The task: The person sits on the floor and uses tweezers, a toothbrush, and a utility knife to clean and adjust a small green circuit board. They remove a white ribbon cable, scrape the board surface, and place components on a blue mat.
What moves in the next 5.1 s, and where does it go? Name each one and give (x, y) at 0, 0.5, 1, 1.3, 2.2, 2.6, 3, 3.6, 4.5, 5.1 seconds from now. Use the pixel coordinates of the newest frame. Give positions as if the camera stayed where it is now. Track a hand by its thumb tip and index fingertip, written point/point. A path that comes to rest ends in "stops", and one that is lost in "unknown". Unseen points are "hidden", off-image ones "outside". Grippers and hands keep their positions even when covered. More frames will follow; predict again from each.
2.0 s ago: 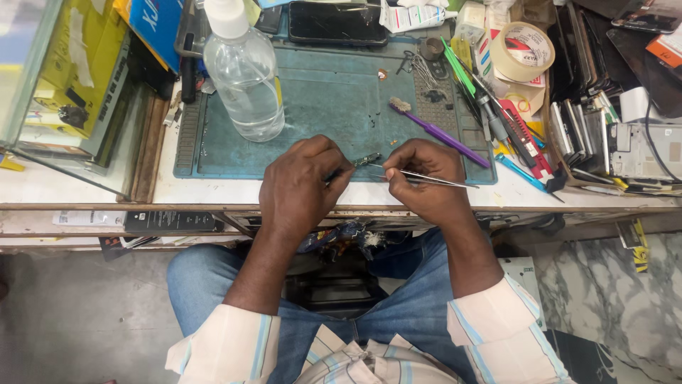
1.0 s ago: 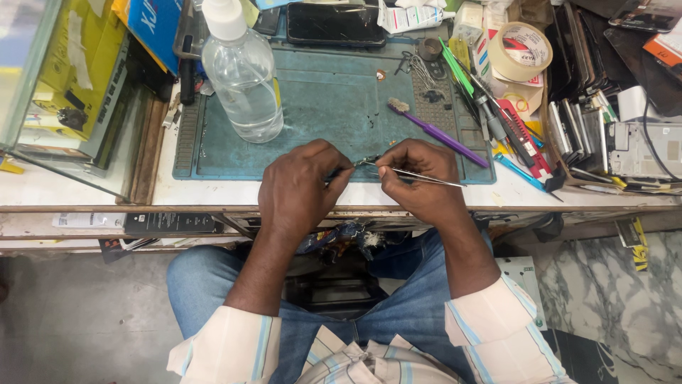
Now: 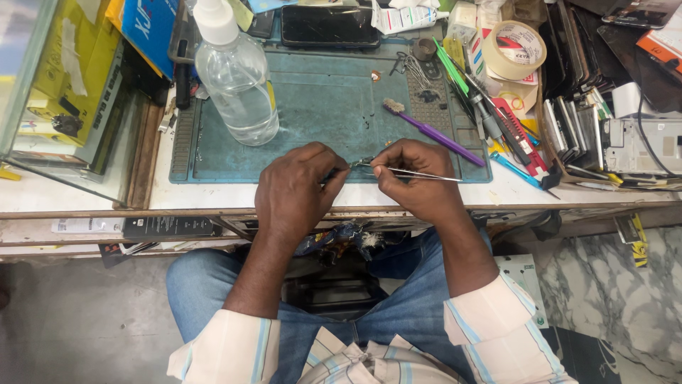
silver metal tweezers: (413, 174) (417, 164) (414, 159) (427, 152) (448, 112) stops
purple toothbrush: (433, 133) (433, 133) (433, 133) (433, 133) (430, 130) (422, 141) (401, 170) stops
right hand: (375, 172)/(377, 167) (383, 161)/(388, 155) (396, 147)/(391, 133) (407, 144)/(407, 124) (426, 137)/(432, 122) (417, 145)/(430, 134) (391, 173)/(386, 151) (393, 169)/(389, 157) stops

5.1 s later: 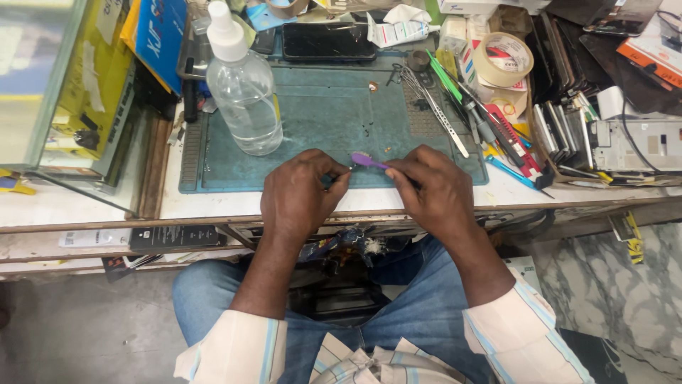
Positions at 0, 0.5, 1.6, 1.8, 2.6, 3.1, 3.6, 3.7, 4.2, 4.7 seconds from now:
small green circuit board: (346, 172) (344, 171) (343, 173) (343, 173) (344, 174) (344, 174) (344, 171) (344, 173) (356, 162) (356, 167)
purple toothbrush: (401, 172) (403, 167) (401, 169) (398, 173) (398, 174) (397, 176) (399, 168) (397, 177) (413, 161) (394, 156)
right hand: (390, 171)/(390, 163) (392, 169)/(393, 160) (389, 171)/(391, 163) (387, 174)/(387, 165) (386, 174)/(387, 166) (387, 173)/(387, 167) (390, 170)/(392, 161) (385, 177)/(385, 170) (407, 161)/(405, 152) (377, 166)/(382, 165)

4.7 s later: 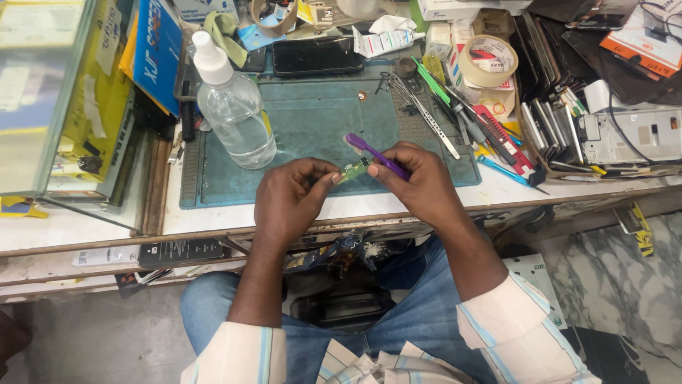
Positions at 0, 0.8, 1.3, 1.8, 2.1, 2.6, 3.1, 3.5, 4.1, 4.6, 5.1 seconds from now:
small green circuit board: (350, 173) (343, 179) (339, 178) (339, 177) (343, 189) (343, 188) (342, 188) (345, 188) (343, 187) (339, 175) (331, 178)
purple toothbrush: (386, 161) (400, 180) (397, 181) (415, 170) (411, 171) (412, 186) (396, 189) (403, 195) (403, 158) stops
left hand: (337, 176)/(333, 169) (344, 189)/(342, 168) (343, 187)/(341, 171) (335, 185)/(337, 172) (342, 192)/(339, 183) (342, 189)/(340, 182) (343, 189)/(342, 182) (342, 190)/(341, 181) (346, 190)/(344, 184) (337, 174)/(334, 172) (328, 174)/(332, 165)
right hand: (370, 171)/(375, 170) (394, 178)/(397, 172) (386, 181)/(390, 173) (404, 171)/(407, 164) (401, 173)/(405, 166) (403, 191)/(408, 185) (388, 191)/(395, 185) (391, 200)/(396, 194) (456, 141)/(457, 133) (457, 143)/(466, 138) (383, 170)/(381, 167)

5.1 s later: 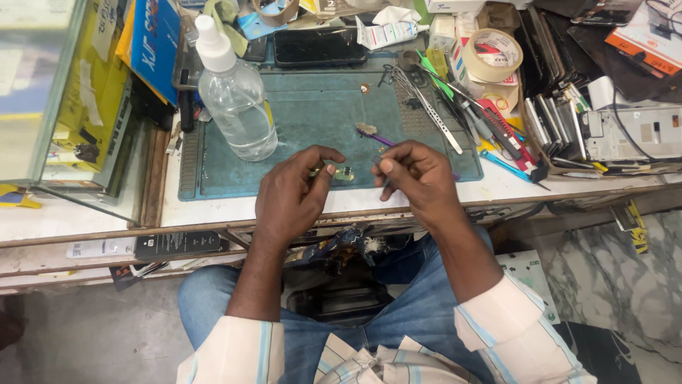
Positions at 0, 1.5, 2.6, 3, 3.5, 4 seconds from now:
small green circuit board: (335, 173) (347, 170) (341, 173) (338, 171) (333, 163) (351, 161)
left hand: (331, 168)/(336, 160) (342, 178)/(345, 160) (337, 181)/(328, 171) (347, 183)/(326, 173) (342, 171)/(324, 163) (361, 171)/(341, 165)
right hand: (386, 165)/(384, 162) (370, 174)/(377, 169) (372, 175)/(372, 156) (370, 175)/(375, 164) (370, 170)/(369, 158) (383, 158)/(378, 153)

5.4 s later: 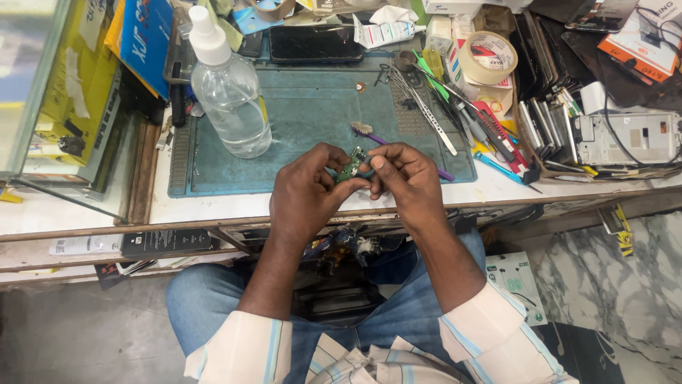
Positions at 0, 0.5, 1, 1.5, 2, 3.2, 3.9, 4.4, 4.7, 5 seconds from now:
left hand: (367, 187)/(341, 163) (364, 183)/(343, 164) (365, 187)/(346, 177) (361, 181)/(342, 174) (360, 181)/(344, 175) (362, 184)/(345, 178) (362, 184)/(346, 178) (364, 187)/(342, 173) (366, 188)/(347, 162) (358, 177)/(349, 163)
right hand: (377, 160)/(371, 157) (374, 161)/(373, 155) (369, 163)/(369, 154) (373, 161)/(372, 150) (372, 163)/(372, 152) (374, 164)/(376, 154) (370, 167)/(369, 155) (367, 169)/(373, 163) (369, 171)/(371, 165) (371, 173)/(372, 160)

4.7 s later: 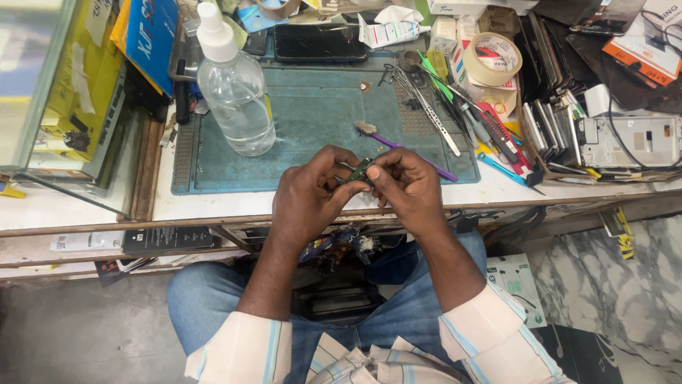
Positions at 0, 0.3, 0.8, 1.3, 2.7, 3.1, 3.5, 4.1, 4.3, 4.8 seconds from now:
small green circuit board: (359, 171) (364, 170) (363, 172) (360, 170) (358, 170) (351, 173) (350, 175) (342, 169) stops
left hand: (369, 188)/(350, 161) (361, 177)/(352, 163) (363, 179)/(352, 167) (354, 172)/(353, 154) (355, 171)/(362, 162) (361, 171)/(355, 168) (358, 174)/(350, 171) (354, 173)/(353, 163) stops
right hand: (371, 171)/(374, 166) (374, 173)/(374, 160) (375, 172)/(372, 163) (382, 170)/(375, 150) (372, 171)/(369, 156) (363, 178)/(363, 167) (366, 178)/(361, 168) (402, 154)/(409, 142) (407, 160)/(415, 143) (415, 158)/(425, 148)

